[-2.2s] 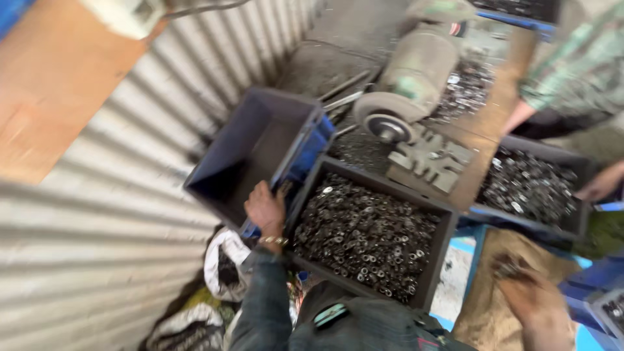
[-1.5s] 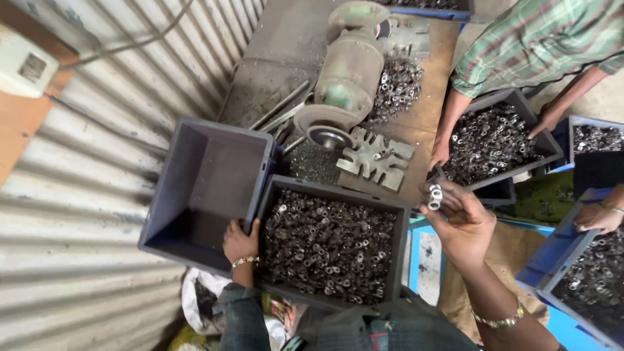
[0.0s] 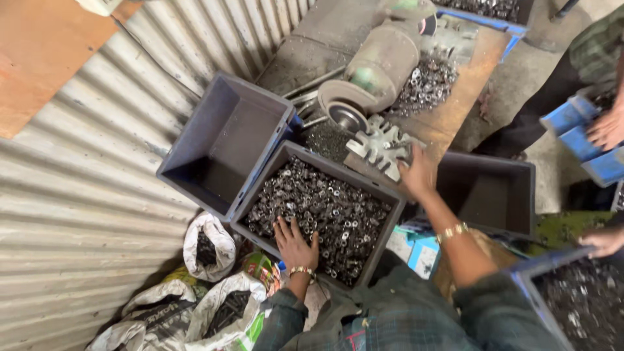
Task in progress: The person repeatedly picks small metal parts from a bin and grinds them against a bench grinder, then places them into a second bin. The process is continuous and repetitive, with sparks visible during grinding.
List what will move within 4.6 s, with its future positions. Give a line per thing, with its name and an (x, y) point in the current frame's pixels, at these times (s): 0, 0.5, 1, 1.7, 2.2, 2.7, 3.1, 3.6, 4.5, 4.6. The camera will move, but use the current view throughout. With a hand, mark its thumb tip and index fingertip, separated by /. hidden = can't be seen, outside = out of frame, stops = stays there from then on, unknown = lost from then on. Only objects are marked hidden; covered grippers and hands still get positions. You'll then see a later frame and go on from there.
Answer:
small metal part: (407, 156) (408, 131) (445, 124) (435, 120) stops
left hand: (316, 233)/(291, 218) (311, 237)/(288, 223) (307, 240)/(282, 225) (307, 235)/(287, 215) (308, 236)/(288, 216) (309, 238)/(290, 219) (316, 241)/(290, 220) (316, 239)/(286, 219) (288, 234)/(258, 239) (289, 236)/(260, 240)
right hand: (397, 164)/(407, 143) (398, 142)/(402, 131) (445, 127)/(446, 124) (422, 316)/(440, 300) (430, 289)/(459, 264) (426, 289)/(432, 272) (465, 260)/(455, 253) (446, 177)/(431, 178) (385, 237)/(379, 234) (355, 220)/(350, 215)

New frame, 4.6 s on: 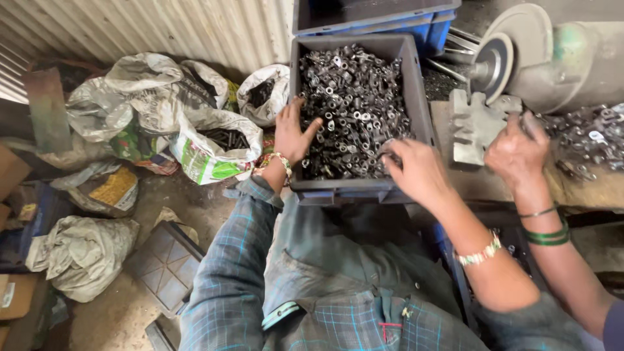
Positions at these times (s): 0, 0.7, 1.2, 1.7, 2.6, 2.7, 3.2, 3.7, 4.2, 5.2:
small metal part: hidden hidden (373, 128) (492, 130) (512, 125) (513, 123) (502, 118) (508, 123) (500, 114) (513, 125)
left hand: (322, 122)/(300, 100) (334, 157)/(313, 125) (326, 148)/(308, 120) (327, 129)/(309, 101) (328, 80)/(298, 58) (328, 79)/(298, 57) (326, 79)/(296, 57) (327, 76)/(297, 55) (326, 77)/(297, 56) (331, 73)/(302, 54)
right hand: (384, 161)/(385, 153) (368, 151)/(362, 135) (370, 136)/(375, 120) (480, 135)/(491, 123) (497, 134)/(513, 124) (498, 131)/(514, 122) (490, 125)/(505, 123) (502, 127)/(505, 121) (489, 117)/(507, 114) (499, 125)/(519, 117)

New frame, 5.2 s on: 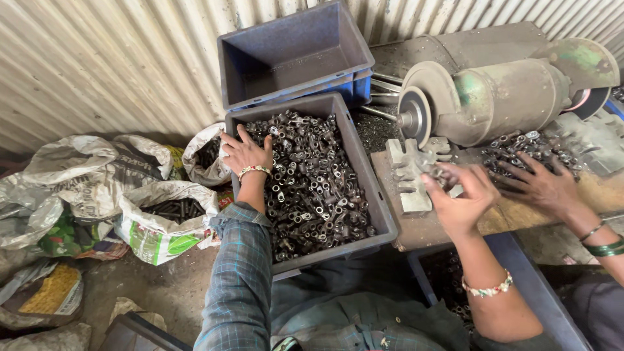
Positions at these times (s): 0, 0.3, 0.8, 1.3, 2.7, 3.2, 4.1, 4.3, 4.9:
small metal part: (438, 175) (423, 190) (425, 199) (428, 203) (423, 181) (381, 134) (316, 62) stops
small metal part: hidden hidden hidden hidden hidden (340, 149) (372, 170) (430, 169) (437, 171)
left hand: (269, 138)/(237, 125) (267, 138)/(236, 125) (270, 138)/(238, 125) (270, 137)/(238, 124) (273, 135)/(239, 123) (273, 135)/(239, 123) (271, 136)/(238, 126) (268, 136)/(237, 125) (235, 89)/(205, 93)
right hand: (426, 175)/(440, 168) (424, 193)/(433, 183) (428, 199)/(438, 196) (436, 208)/(437, 210) (406, 190)/(419, 181) (333, 154)/(333, 143) (369, 182)/(368, 162) (419, 173)/(428, 162) (426, 173)/(439, 164)

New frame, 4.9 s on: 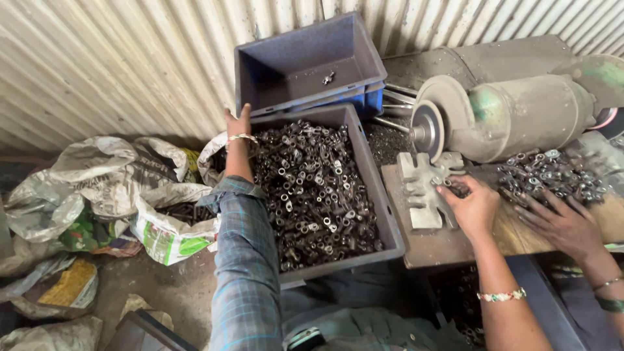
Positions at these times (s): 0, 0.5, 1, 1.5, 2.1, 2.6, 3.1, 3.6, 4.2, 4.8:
blue plastic crate: (310, 68) (321, 63) (320, 64) (320, 64) (329, 66) (357, 68) (345, 64) (336, 65) stops
grey crate of metal parts: (317, 193) (317, 193) (322, 191) (325, 189) (340, 190) (331, 194) (331, 199) (324, 191) (316, 190) (316, 190)
small metal part: (450, 185) (454, 189) (466, 182) (406, 103) hidden hidden hidden (375, 107) (449, 193) (445, 164)
left hand: (251, 97)/(221, 100) (269, 97)/(267, 97) (341, 121)/(320, 106) (337, 284)/(325, 246) (342, 276)/(340, 270) (337, 278)/(327, 268) (327, 278)/(321, 272) (327, 283)/(315, 261) (280, 157)/(250, 134) (274, 156)/(243, 145)
right hand: (439, 188)/(453, 179) (442, 191)/(456, 183) (456, 188)/(465, 182) (403, 113)/(409, 100) (345, 100)/(358, 82) (355, 88)/(351, 74) (356, 89)/(349, 79) (375, 116)/(368, 95) (439, 198)/(450, 187) (434, 169)/(449, 159)

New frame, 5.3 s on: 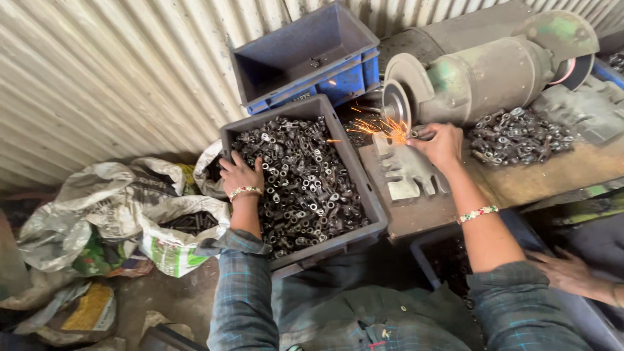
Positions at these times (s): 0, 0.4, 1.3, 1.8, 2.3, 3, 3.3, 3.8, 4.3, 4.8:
small metal part: (419, 135) (416, 136) (422, 133) (412, 148) (413, 134) (412, 171) (401, 175) (392, 165) (334, 81) hidden
left hand: (259, 159)/(228, 151) (259, 157)/(230, 150) (260, 157)/(233, 151) (261, 153)/(232, 145) (261, 155)/(234, 148) (263, 156)/(236, 148) (264, 156)/(236, 148) (267, 156)/(239, 148) stops
right hand: (404, 141)/(418, 133) (412, 142)/(416, 133) (408, 138)/(421, 131) (418, 151)/(418, 150) (403, 139)/(417, 137) (419, 173)/(416, 173) (418, 176)/(410, 178) (400, 170)/(401, 165) (334, 93)/(336, 78) (306, 169)/(301, 153)

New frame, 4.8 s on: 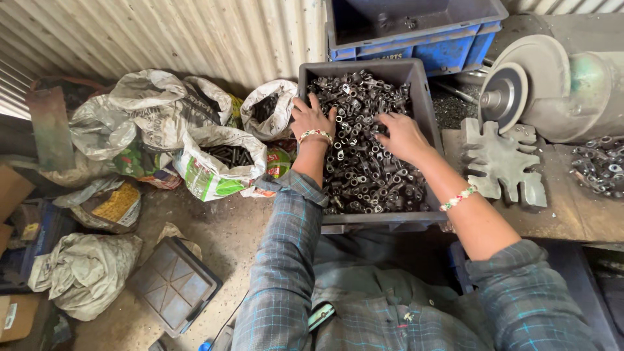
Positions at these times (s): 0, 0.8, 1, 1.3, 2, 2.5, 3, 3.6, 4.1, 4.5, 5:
small metal part: (380, 127) (487, 155) (514, 161) (516, 160) (509, 134) (516, 134) (509, 145) (502, 134) (490, 160) (474, 153) (433, 72)
right hand: (373, 135)/(372, 116) (501, 148)/(492, 135) (516, 159)/(513, 147) (502, 164)/(515, 153) (496, 138)/(516, 139) (496, 136)/(515, 132) (511, 150)/(512, 149) (489, 135)/(505, 141) (494, 165)/(496, 166) (483, 159)/(483, 163) (431, 84)/(444, 68)

